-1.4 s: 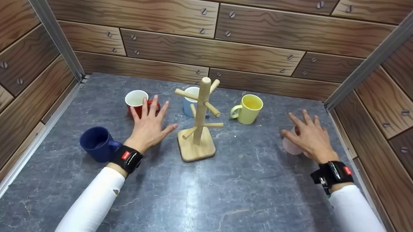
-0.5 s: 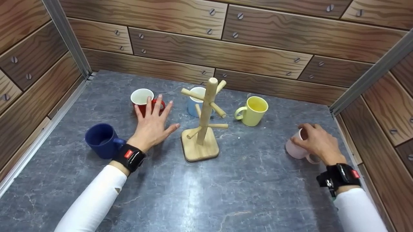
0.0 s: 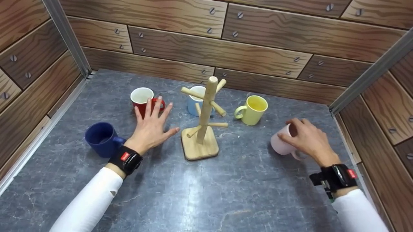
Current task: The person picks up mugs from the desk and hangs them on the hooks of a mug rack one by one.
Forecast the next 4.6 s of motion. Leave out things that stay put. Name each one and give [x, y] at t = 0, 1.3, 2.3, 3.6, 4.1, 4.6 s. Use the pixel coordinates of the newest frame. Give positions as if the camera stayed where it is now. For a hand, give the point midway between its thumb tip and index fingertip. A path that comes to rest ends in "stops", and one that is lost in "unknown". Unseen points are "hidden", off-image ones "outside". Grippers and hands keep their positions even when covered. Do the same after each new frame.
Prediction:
pink mug: [284, 140] [243, 146] [231, 153] [237, 149] [239, 147] [229, 140]
left hand: [183, 120] [223, 153] [235, 145] [233, 154] [235, 153] [228, 149]
right hand: [286, 131] [249, 136] [240, 150] [248, 140] [251, 137] [240, 131]

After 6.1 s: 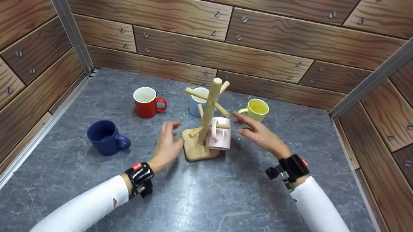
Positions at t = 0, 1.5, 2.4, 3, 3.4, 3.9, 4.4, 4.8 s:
yellow mug: [256, 111] [256, 111] [256, 111] [256, 111] [256, 111] [256, 111] [255, 113] [265, 114]
wooden mug rack: [207, 119] [213, 119] [220, 119] stops
left hand: [189, 135] [222, 114] [230, 113] [200, 113] [187, 118] [188, 120] [186, 120] [189, 123]
right hand: [241, 125] [264, 123] [267, 118] [257, 111] [255, 110] [252, 110] [256, 111] [268, 113]

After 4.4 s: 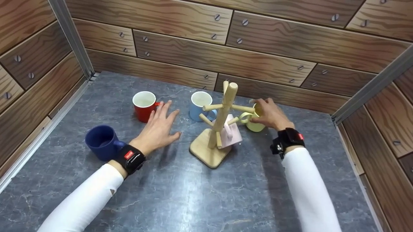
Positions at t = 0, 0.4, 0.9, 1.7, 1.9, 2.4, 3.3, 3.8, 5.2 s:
yellow mug: [256, 120] [266, 122] [264, 144] [239, 161] [235, 161] [228, 160] [222, 157] stops
left hand: [186, 125] [189, 128] [201, 142] [226, 163] [229, 164] [226, 165] [218, 160] [214, 157] [196, 133]
right hand: [257, 115] [270, 117] [274, 136] [249, 151] [244, 151] [239, 151] [234, 150] [233, 148] [261, 135]

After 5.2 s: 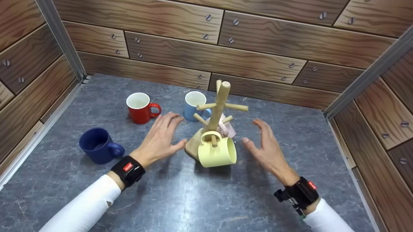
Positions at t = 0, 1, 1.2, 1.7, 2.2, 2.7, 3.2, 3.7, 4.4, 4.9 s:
dark blue mug: [98, 146] [98, 146] [98, 146] [109, 149] [112, 145] [138, 141] [163, 144] [184, 145] [189, 144] [186, 130]
left hand: [191, 132] [137, 129] [127, 132] [123, 133] [121, 130] [144, 125] [167, 124] [187, 123] [195, 121] [192, 108]

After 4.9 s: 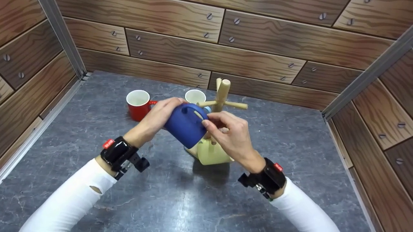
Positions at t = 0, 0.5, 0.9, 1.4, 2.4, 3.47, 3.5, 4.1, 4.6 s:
dark blue mug: [187, 125] [191, 119] [192, 119] [197, 118] [201, 119] [213, 104] stops
wooden mug rack: [218, 108] [218, 108] [218, 108] [218, 108] [218, 108] [219, 112] [219, 112] [220, 112] [223, 118]
left hand: [192, 105] [192, 101] [195, 101] [200, 101] [200, 100] [208, 112] [208, 112] [207, 109] [211, 101]
right hand: [212, 125] [215, 117] [217, 118] [221, 120] [228, 121] [252, 109] [252, 109] [250, 111] [251, 117]

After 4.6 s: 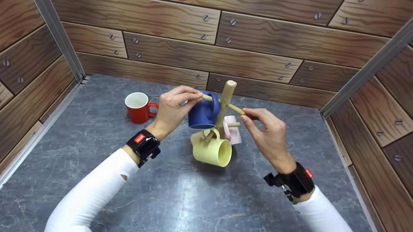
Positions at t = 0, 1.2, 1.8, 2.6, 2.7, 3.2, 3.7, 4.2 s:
left hand: [208, 101] [217, 92] [196, 96] [158, 102] [157, 102] [154, 105] [152, 106] [152, 103]
right hand: [248, 117] [241, 121] [260, 119] [271, 133] [272, 133] stops

